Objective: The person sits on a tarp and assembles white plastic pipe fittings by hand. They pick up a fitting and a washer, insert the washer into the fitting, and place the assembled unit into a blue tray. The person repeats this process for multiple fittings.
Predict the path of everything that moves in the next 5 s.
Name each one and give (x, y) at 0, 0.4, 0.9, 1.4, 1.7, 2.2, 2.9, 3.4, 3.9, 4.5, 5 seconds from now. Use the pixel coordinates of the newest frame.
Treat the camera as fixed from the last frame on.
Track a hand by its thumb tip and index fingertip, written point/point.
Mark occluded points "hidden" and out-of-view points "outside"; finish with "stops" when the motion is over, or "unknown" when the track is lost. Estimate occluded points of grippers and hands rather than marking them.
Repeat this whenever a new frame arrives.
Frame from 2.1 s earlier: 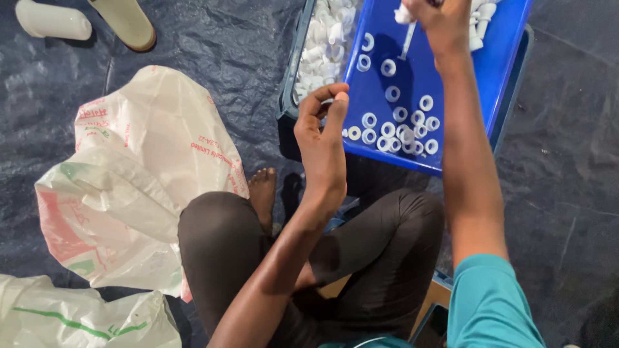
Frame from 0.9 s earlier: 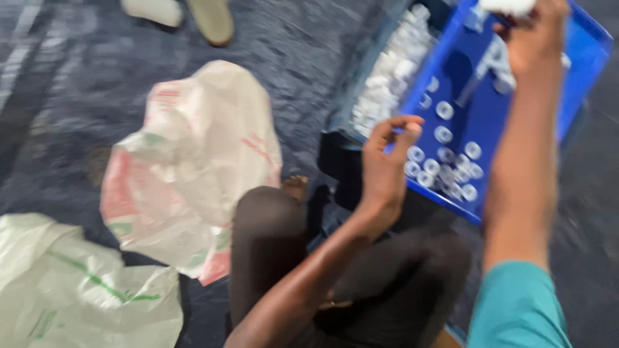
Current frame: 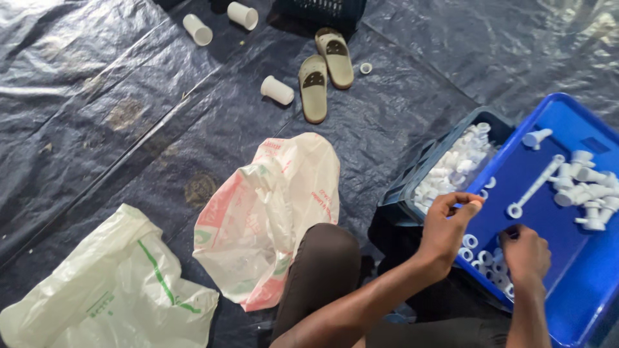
white plastic tap fitting: hidden hidden (478, 200) (463, 217) (465, 213) (462, 212) (455, 216) (440, 208) (439, 209) (439, 212) (441, 216)
white ring washer: hidden (507, 238) (465, 188) hidden hidden hidden hidden hidden hidden hidden hidden
left hand: (478, 205)/(482, 205) (467, 197)/(470, 196) (461, 188)/(462, 178) (450, 203)/(450, 192) (454, 204)/(456, 190) (452, 203)/(455, 189) (447, 210)/(444, 187) (448, 217)/(441, 192) (448, 215)/(441, 195) (447, 216)/(440, 198) (451, 224)/(448, 205)
right hand: (498, 227)/(508, 229) (501, 234)/(517, 228) (470, 197)/(472, 184) (455, 223)/(462, 208) (455, 220)/(464, 205) (456, 214)/(466, 201) (474, 217)/(452, 226) (458, 226)/(444, 236) (454, 224)/(452, 219) (464, 218)/(444, 229) (460, 222)/(439, 224)

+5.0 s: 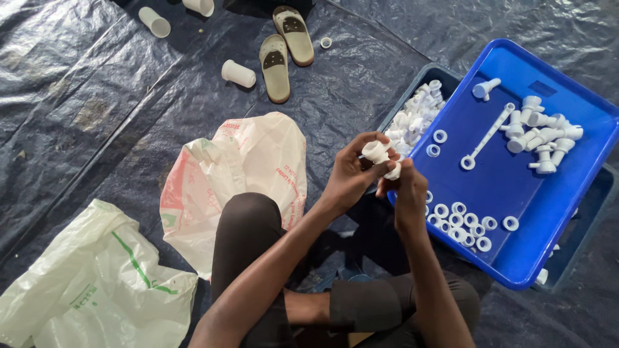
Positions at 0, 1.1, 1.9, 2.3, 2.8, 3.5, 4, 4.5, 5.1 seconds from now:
white plastic tap fitting: (381, 159) (379, 153) (375, 150) (372, 153) (364, 154) (379, 160) (383, 167) (375, 169) (373, 163)
left hand: (391, 165)/(387, 143) (388, 156)/(384, 138) (384, 154)/(379, 136) (383, 157)/(379, 140) (367, 156)/(362, 139) (384, 164)/(382, 145) (382, 168)/(384, 151) (366, 159)/(369, 151) (367, 154)/(368, 145)
right hand: (404, 163)/(384, 171) (401, 163)/(392, 169) (391, 167)/(393, 168) (396, 164)/(384, 170) (401, 167)/(383, 181) (398, 167)/(381, 175) (402, 162)/(392, 182) (396, 168)/(386, 186) (393, 165)/(381, 179)

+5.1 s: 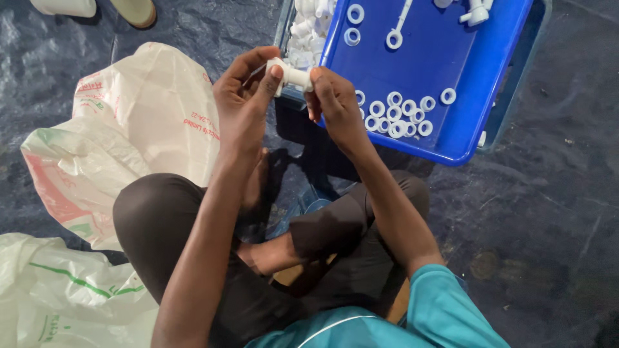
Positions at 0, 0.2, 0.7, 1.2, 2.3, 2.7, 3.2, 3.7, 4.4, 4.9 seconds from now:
white plastic tap fitting: hidden hidden hidden hidden (291, 38) (280, 61) (282, 76) (283, 82) (276, 92) (280, 91)
thin metal tool: hidden hidden (252, 38) (253, 20) (281, 60) (273, 60) (263, 59) (262, 61) (261, 64) (260, 77)
left hand: (278, 68)/(276, 51) (295, 69)/(295, 51) (269, 38)/(252, 19) (262, 15)/outside (300, 48)/(300, 37) (313, 77)/(294, 65) (276, 50)/(285, 49) (277, 62)/(293, 44) (274, 62)/(277, 50) (275, 61)/(282, 61)
right hand: (320, 71)/(311, 94) (329, 57)/(325, 95) (406, 4)/(390, 25) outside (318, 54)/(321, 36) (309, 75)/(307, 51) (322, 85)/(307, 45) (318, 93)/(304, 55) (312, 99)/(297, 60) (319, 96)/(305, 57)

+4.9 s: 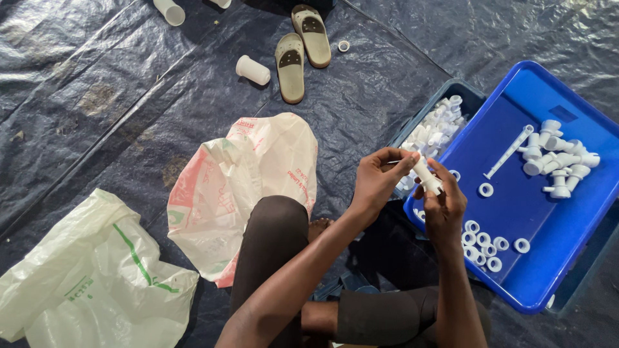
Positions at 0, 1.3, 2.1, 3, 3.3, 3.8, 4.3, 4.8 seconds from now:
white plastic tap fitting: (427, 175) (435, 184) (418, 178) (408, 184) (410, 182) (428, 186) (419, 189) (429, 195)
thin metal tool: (395, 162) hidden hidden hidden (383, 171) (387, 170) (392, 169) hidden
left hand: (414, 156)/(413, 158) (421, 168)/(420, 170) (410, 161)/(405, 161) (406, 164)/(403, 163) (411, 166)/(400, 167) (415, 164)/(414, 172) (412, 170)/(410, 168) (420, 173)/(426, 172)
right hand: (430, 192)/(431, 162) (462, 174)/(422, 186) (409, 188)/(421, 170) (397, 186)/(409, 174) (402, 185)/(414, 174) (416, 182)/(424, 175) (409, 188)/(423, 177) (419, 188)/(416, 188)

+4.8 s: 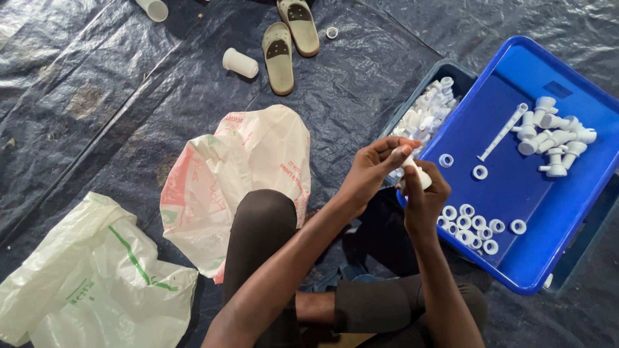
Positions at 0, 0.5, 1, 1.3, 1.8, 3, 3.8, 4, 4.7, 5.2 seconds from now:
white plastic tap fitting: (416, 172) (411, 172) (406, 172) (413, 170) (422, 170) (442, 178) (421, 170) (419, 172) (421, 174) (438, 165)
left hand: (405, 149)/(413, 149) (401, 146)/(411, 148) (414, 155)/(413, 152) (405, 150)/(404, 150) (407, 153)/(404, 155) (422, 166)/(425, 159) (409, 151)/(394, 175) (405, 148)/(386, 177) (410, 149)/(387, 182) (422, 163)/(420, 148)
right hand: (406, 166)/(404, 166) (398, 167)/(412, 159) (408, 171)/(398, 171) (403, 166)/(414, 158) (415, 166)/(405, 170) (435, 171)/(426, 171) (405, 173)/(414, 158) (403, 175)/(408, 163) (405, 176)/(410, 163) (424, 164)/(435, 153)

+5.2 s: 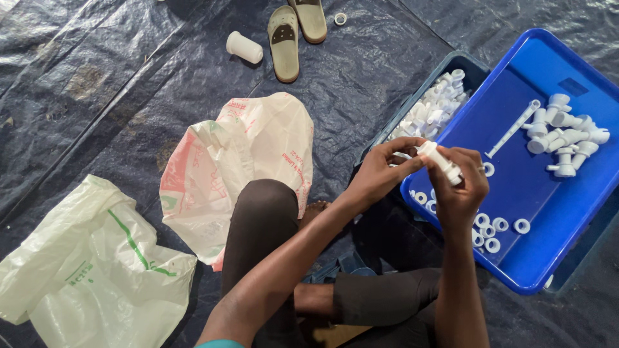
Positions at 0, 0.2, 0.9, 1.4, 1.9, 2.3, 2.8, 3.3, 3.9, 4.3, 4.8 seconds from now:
white plastic tap fitting: (440, 162) (440, 164) (442, 167) (442, 168) (444, 164) (441, 164) (444, 165) (441, 168) (415, 159) (412, 156) (421, 160)
left hand: (424, 160)/(423, 145) (425, 160)/(417, 155) (424, 153)/(424, 158) (430, 159)/(419, 156) (428, 157)/(425, 146) (433, 166)/(429, 143) (428, 161)/(429, 142) (422, 157)/(425, 144) (401, 141)/(401, 128) (393, 140)/(396, 129) (410, 137)/(423, 131)
right hand: (426, 160)/(437, 150) (427, 163)/(436, 152) (427, 163)/(435, 153) (427, 164)/(436, 154) (435, 164)/(443, 155) (432, 164)/(441, 154) (431, 163)/(441, 155) (427, 164)/(436, 155) (412, 176)/(443, 157) (412, 176)/(430, 160) (447, 165)/(419, 158)

